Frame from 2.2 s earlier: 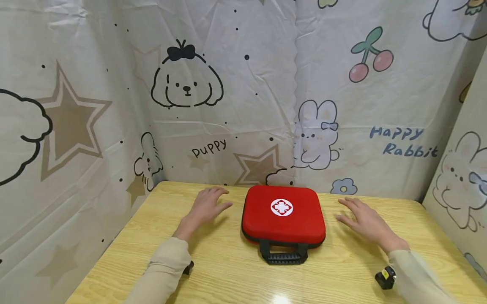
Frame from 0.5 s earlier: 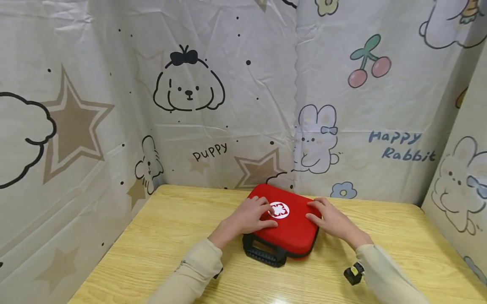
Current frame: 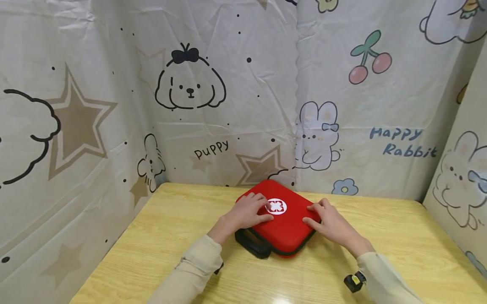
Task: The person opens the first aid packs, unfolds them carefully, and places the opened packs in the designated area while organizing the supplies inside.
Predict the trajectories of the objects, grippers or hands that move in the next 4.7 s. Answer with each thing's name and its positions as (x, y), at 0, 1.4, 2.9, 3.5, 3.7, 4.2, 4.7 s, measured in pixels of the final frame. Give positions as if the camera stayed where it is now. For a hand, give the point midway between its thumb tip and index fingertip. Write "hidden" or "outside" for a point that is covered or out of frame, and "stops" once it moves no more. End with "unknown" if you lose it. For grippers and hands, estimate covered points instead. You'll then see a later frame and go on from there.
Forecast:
left hand: (270, 213) (276, 211) (277, 210) (276, 210) (276, 209) (274, 212) (275, 222)
right hand: (303, 213) (311, 213) (320, 229) (307, 242) (307, 242) (309, 238) (318, 226)

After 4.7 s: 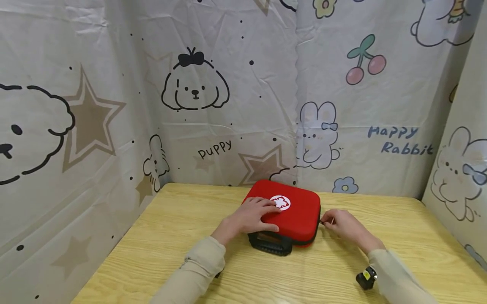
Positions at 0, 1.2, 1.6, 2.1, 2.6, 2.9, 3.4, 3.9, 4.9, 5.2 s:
left hand: (278, 218) (288, 218) (288, 217) (288, 217) (272, 225) (273, 227) (280, 229) (284, 231) (291, 231) (275, 226)
right hand: (319, 222) (322, 235) (318, 236) (314, 235) (324, 225) (324, 225) (320, 230) (318, 235) (308, 245) (316, 239)

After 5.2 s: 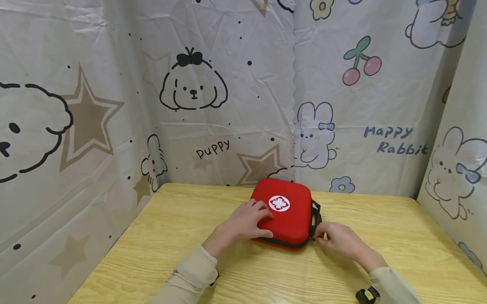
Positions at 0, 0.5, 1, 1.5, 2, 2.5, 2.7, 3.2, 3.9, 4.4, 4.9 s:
left hand: (272, 225) (269, 225) (268, 229) (267, 234) (270, 232) (276, 231) (277, 226) (263, 216) stops
right hand: (313, 238) (316, 238) (316, 245) (314, 249) (309, 248) (293, 246) (295, 244) (310, 239) (298, 248) (291, 248) (281, 247)

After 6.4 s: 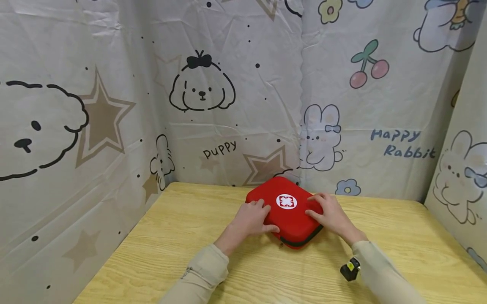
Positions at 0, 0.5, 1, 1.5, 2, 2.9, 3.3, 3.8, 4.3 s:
left hand: (271, 219) (269, 219) (268, 214) (264, 212) (264, 214) (277, 217) (297, 224) (320, 235) (320, 238)
right hand: (304, 205) (305, 210) (305, 216) (305, 224) (314, 223) (326, 228) (326, 231) (323, 234) (321, 234)

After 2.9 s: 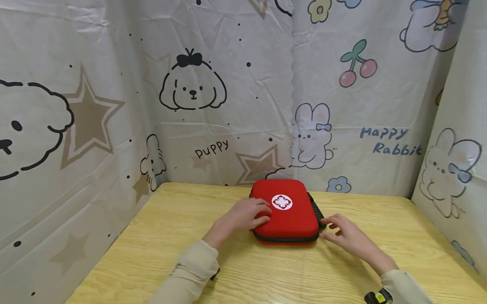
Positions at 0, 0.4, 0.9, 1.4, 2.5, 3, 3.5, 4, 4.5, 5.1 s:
red first aid case: (284, 212) (284, 211) (283, 212) (283, 211) (280, 209) (278, 208) (277, 207) (275, 206) (272, 205) (275, 211)
left hand: (269, 215) (289, 222) (311, 233) (311, 235) (305, 222) (298, 210) (284, 199) (267, 192) (249, 187) (228, 193)
right hand: (317, 226) (318, 229) (315, 232) (313, 232) (309, 228) (306, 227) (306, 227) (306, 227) (308, 228) (326, 230)

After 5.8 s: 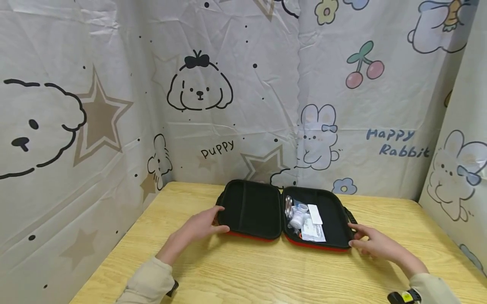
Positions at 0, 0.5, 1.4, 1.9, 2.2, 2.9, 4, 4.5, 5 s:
white wrapped bandage roll: (296, 221) (296, 221) (296, 221) (296, 221) (296, 221) (300, 220) (270, 211) (248, 210) (231, 209)
left hand: (227, 217) (228, 224) (267, 212) (289, 210) (299, 213) (302, 218) (272, 210) (250, 209) (235, 208)

